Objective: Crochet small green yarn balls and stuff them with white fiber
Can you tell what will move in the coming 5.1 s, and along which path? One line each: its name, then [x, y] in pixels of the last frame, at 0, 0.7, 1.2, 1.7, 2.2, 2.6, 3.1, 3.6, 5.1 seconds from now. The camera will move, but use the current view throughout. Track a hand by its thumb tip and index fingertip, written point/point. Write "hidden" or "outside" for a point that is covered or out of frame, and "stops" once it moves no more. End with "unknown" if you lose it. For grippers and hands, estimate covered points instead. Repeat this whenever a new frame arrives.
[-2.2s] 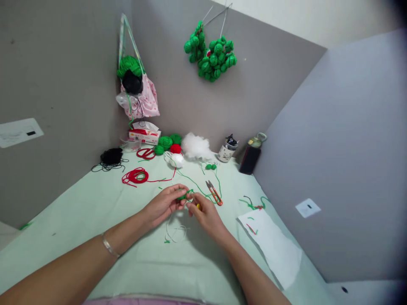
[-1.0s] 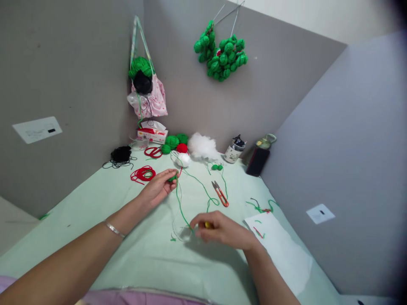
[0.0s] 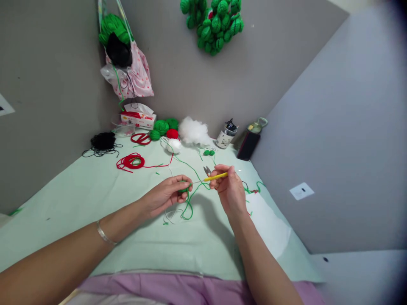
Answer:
small green crochet ball: [183, 189] [182, 184] [179, 183] [179, 183] [177, 182] [175, 181] [175, 180] [176, 179] [178, 183]
yellow-handled crochet hook: [218, 176] [214, 177] [210, 173] [213, 172] [210, 171] [210, 172] [216, 173] [212, 175] [213, 175]
left hand: [192, 185]/[191, 186] [191, 177]/[187, 181] [189, 175]/[184, 180] [188, 175]/[184, 180] [186, 175]/[182, 179] [186, 173]/[179, 179] [183, 171]/[181, 179] [184, 170]/[183, 179] [188, 176]/[181, 183]
right hand: [231, 164]/[215, 169] [223, 170]/[208, 175] [227, 167]/[223, 172] [231, 166]/[220, 170] [232, 164]/[223, 169] [222, 170]/[219, 170] [224, 171]/[221, 173] [225, 174]/[223, 175] [239, 171]/[233, 175]

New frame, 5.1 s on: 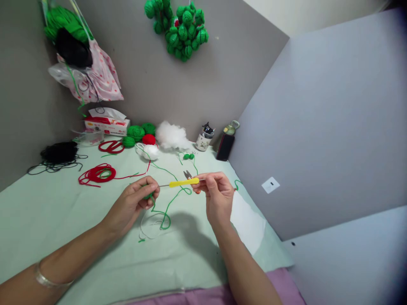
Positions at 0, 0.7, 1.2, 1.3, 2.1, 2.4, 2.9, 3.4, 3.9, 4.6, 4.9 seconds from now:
small green crochet ball: [149, 195] [153, 196] [153, 195] [155, 195] [179, 159] [181, 161] [212, 163] [196, 182] [197, 182] [206, 179] [206, 183]
yellow-handled crochet hook: [184, 182] [192, 182] [188, 184] [188, 184] [217, 176] [209, 180] [236, 179] [232, 186] [223, 194] [230, 193] [233, 198]
green yarn strand: [167, 208] [163, 209] [162, 209] [163, 213] [172, 203] [184, 199] [189, 192] [177, 181] [175, 184] [191, 166] [195, 170]
left hand: [160, 185]/[153, 194] [159, 184]/[164, 194] [155, 186]/[164, 189] [157, 190]/[166, 188] [182, 144]/[209, 151] [185, 143]/[207, 151] [203, 178]/[195, 192] [184, 152]/[173, 166] [174, 143]/[164, 154] [199, 180]/[206, 164] [205, 187]/[217, 164]
right hand: [209, 175]/[204, 180] [191, 180]/[186, 181] [187, 182]/[183, 183] [187, 184]/[181, 183] [199, 174]/[179, 145] [186, 168]/[180, 155] [219, 166]/[217, 159] [207, 175]/[197, 172] [198, 183]/[200, 179] [209, 179]/[212, 177] [211, 183]/[217, 183]

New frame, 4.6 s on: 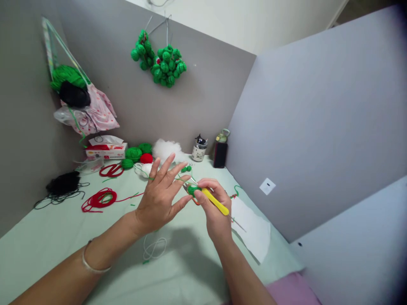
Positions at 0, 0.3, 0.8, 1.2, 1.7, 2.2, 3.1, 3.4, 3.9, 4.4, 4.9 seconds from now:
small green crochet ball: [193, 191] [192, 196] [187, 203] [179, 218] [179, 223] [179, 227] [176, 231] [175, 224] [174, 225] stops
yellow-handled crochet hook: [216, 202] [217, 206] [215, 215] [209, 248] [206, 238] [210, 219] [210, 228] [198, 277] [206, 249] [208, 265] [190, 281]
green yarn strand: [181, 181] [181, 186] [177, 187] [161, 200] [163, 204] [168, 206] [172, 214] [167, 207] [162, 208] [163, 212] [162, 213]
left hand: [189, 194]/[194, 178] [194, 199]/[197, 178] [189, 205]/[190, 198] [182, 224]/[173, 194] [184, 231]/[176, 197] [182, 234]/[180, 204] [175, 232]/[185, 219] [177, 228]/[176, 204] [177, 228]/[174, 206] [177, 232]/[178, 206] [176, 232]/[177, 209]
right hand: [196, 191]/[199, 189] [197, 195]/[202, 194] [194, 202]/[192, 198] [193, 227]/[186, 222] [189, 222]/[184, 218] [198, 217]/[192, 218] [190, 232]/[182, 234] [184, 239]/[170, 239] [191, 237]/[183, 237] [194, 250]/[184, 244] [186, 245]/[175, 237]

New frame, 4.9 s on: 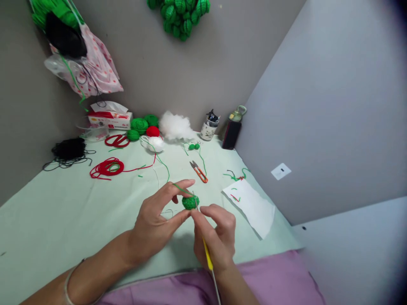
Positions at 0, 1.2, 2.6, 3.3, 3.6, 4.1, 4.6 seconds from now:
small green crochet ball: [190, 202] [201, 210] [194, 212] [200, 208] [198, 211] [195, 210] [199, 212]
yellow-handled crochet hook: [208, 255] [235, 234] [235, 196] [214, 249] [245, 235] [245, 210] [230, 226]
green yarn strand: [177, 186] [194, 189] [192, 193] stops
left hand: [191, 206]/[195, 183] [204, 213]/[205, 185] [198, 220]/[205, 193] [202, 211]/[204, 192] [201, 211]/[204, 190] [198, 208]/[205, 190] [200, 208]/[202, 187]
right hand: [201, 220]/[192, 212] [214, 211]/[207, 206] [222, 200]/[211, 205] [205, 219]/[196, 217] [218, 217]/[210, 215] [225, 208]/[217, 209] [208, 211]/[199, 205]

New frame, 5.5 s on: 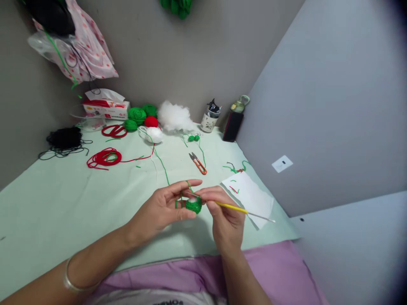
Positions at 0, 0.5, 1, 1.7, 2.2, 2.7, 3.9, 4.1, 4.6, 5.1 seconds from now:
small green crochet ball: [194, 204] [191, 208] [190, 209] [193, 201] [188, 204] [192, 207] [187, 207] [186, 205] [185, 200] [188, 198]
yellow-handled crochet hook: [231, 208] [232, 190] [237, 196] [209, 247] [244, 209] [235, 205] [233, 197] [233, 198] [222, 222] [233, 210]
left hand: [199, 213]/[201, 183] [198, 216]/[202, 188] [196, 217]/[201, 191] [197, 205]/[197, 179] [189, 204]/[200, 181] [197, 216]/[202, 185] [193, 216]/[199, 186] [191, 211]/[199, 186] [189, 203]/[194, 181] [191, 201]/[195, 181]
right hand: [209, 199]/[202, 198] [221, 193]/[211, 198] [218, 200]/[208, 203] [199, 208]/[189, 207] [223, 203]/[214, 201] [213, 200]/[205, 200] [214, 202]/[203, 207] [209, 202]/[198, 205] [199, 207]/[187, 207] [206, 205]/[198, 200]

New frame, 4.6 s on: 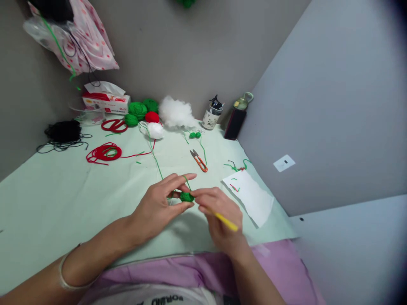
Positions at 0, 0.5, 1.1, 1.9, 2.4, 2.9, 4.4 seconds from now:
yellow-handled crochet hook: [226, 221] [237, 209] [230, 239] [239, 195] [240, 195] [232, 203] [231, 190]
green yarn strand: [186, 180] [183, 180] [189, 182] [189, 183] [192, 187] [188, 182] [189, 185]
left hand: [192, 201]/[197, 178] [194, 199]/[198, 178] [197, 199]/[201, 178] [191, 203]/[203, 184] [188, 194]/[204, 188] [200, 214]/[202, 182] [194, 209]/[202, 188]
right hand: [202, 205]/[191, 205] [209, 204]/[201, 198] [208, 209]/[198, 204] [226, 194]/[220, 196] [226, 194]/[219, 197] [207, 198]/[200, 196] [217, 192]/[207, 196]

